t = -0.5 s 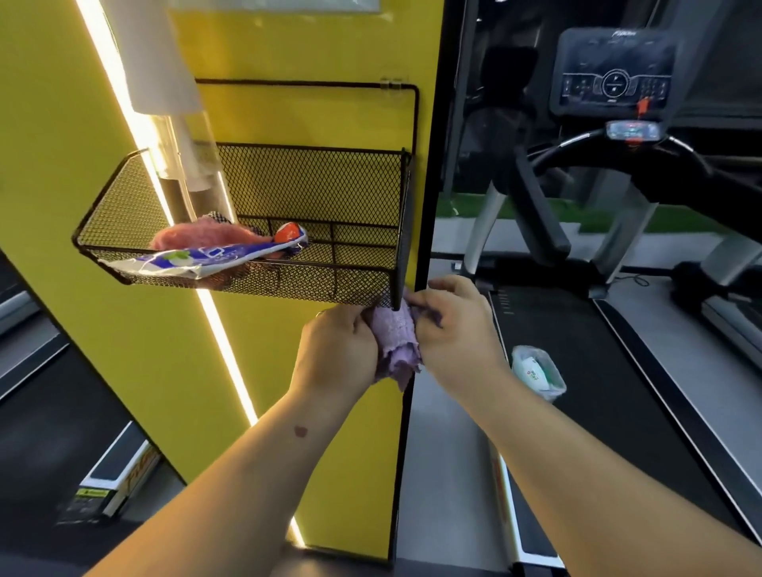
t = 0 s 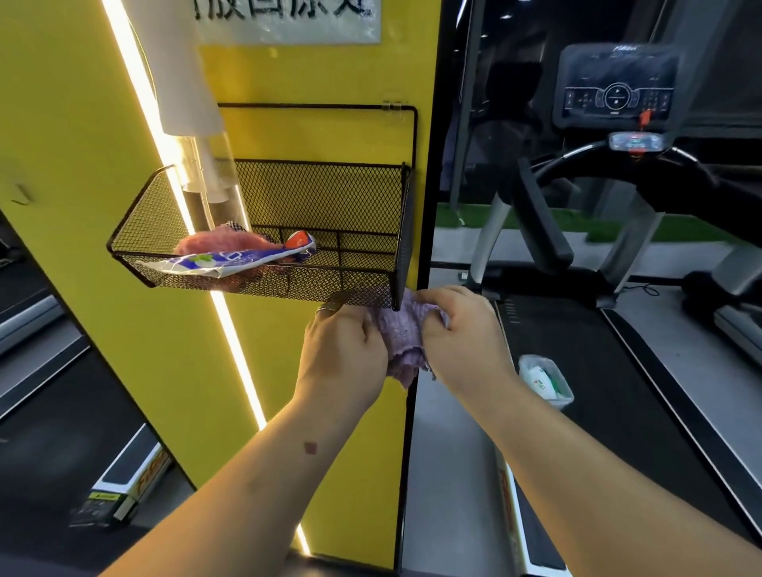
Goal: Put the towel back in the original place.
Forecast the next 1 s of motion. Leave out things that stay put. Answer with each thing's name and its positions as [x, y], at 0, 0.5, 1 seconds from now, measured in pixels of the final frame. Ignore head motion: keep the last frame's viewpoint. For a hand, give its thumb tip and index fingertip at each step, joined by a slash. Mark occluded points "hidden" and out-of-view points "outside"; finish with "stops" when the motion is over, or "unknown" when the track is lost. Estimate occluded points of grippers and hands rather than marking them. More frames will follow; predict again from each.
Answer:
left hand: [360, 317]/[371, 329] [388, 332]/[402, 347] [371, 321]/[377, 317]
right hand: [435, 315]/[411, 295] [405, 337]/[388, 309] [406, 323]/[388, 304]

